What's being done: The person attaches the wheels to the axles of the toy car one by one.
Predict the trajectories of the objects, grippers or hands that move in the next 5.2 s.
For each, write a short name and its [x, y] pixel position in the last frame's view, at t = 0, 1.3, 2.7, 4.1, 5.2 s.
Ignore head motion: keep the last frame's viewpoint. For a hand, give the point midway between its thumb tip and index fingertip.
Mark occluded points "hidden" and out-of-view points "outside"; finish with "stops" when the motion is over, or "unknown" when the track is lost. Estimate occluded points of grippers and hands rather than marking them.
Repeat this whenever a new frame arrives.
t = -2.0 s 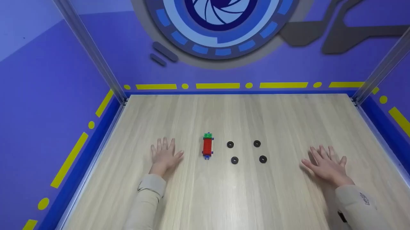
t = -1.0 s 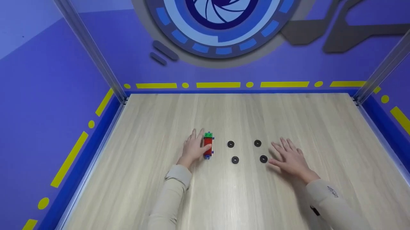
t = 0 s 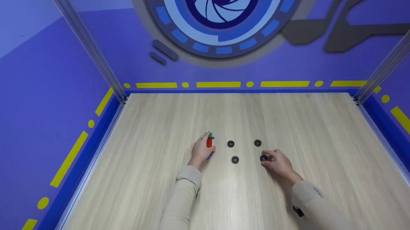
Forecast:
red, green and blue toy car: [209, 145] [210, 145] [218, 153] [225, 155] [227, 157]
black toy wheel: [264, 158] [264, 159] [254, 156] [238, 164] [234, 167]
left hand: [214, 141] [211, 141] [219, 146] [227, 148] [229, 150]
right hand: [264, 159] [265, 161] [255, 159] [239, 167] [235, 169]

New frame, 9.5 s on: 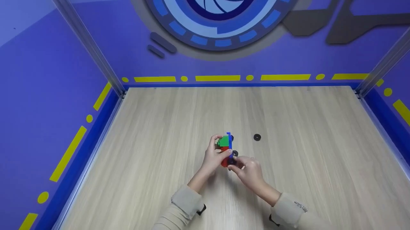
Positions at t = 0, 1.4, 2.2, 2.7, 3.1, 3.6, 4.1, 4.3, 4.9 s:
red, green and blue toy car: [225, 150] [226, 155] [219, 157] stops
black toy wheel: [232, 161] [233, 165] [226, 166] stops
black toy wheel: [234, 153] [234, 153] [234, 153] [234, 153] [234, 153] [235, 154] [237, 155] [239, 156] [239, 162]
left hand: [229, 145] [228, 149] [221, 151] stops
right hand: [232, 164] [233, 167] [238, 163] [237, 155] [237, 155] [235, 156] [238, 157] [239, 158] [240, 164]

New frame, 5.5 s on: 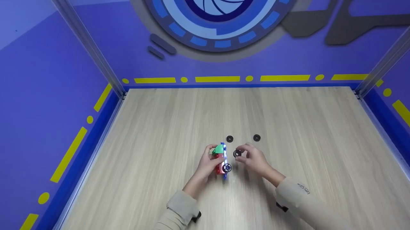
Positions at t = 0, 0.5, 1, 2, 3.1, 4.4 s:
left hand: [223, 153] [225, 153] [228, 154] [230, 154] stops

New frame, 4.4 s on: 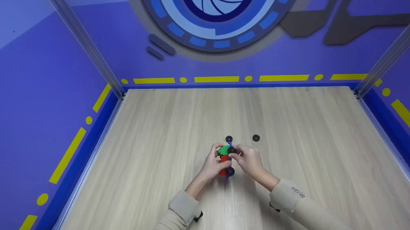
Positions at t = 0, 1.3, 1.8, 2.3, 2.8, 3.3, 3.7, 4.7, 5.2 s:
black toy wheel: [231, 151] [233, 153] [233, 153] [234, 154] [235, 152] [238, 155] [239, 156] [239, 168] [240, 169]
right hand: [232, 153] [233, 156] [233, 157] [235, 157] [236, 156] [239, 158] [240, 159] [238, 159] [238, 162]

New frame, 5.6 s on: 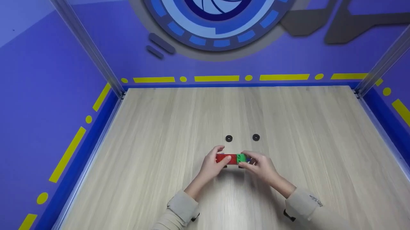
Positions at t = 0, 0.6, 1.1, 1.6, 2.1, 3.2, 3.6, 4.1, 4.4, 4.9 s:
red, green and blue toy car: [231, 159] [233, 160] [234, 161] [235, 161] [235, 157] [230, 158] [226, 159] stops
left hand: [230, 154] [230, 158] [231, 161] [232, 158] [231, 152] [229, 150] [225, 151] stops
right hand: [241, 161] [244, 164] [246, 162] [244, 166] [243, 164] [239, 167] [241, 166] [250, 154] [257, 146] [257, 142]

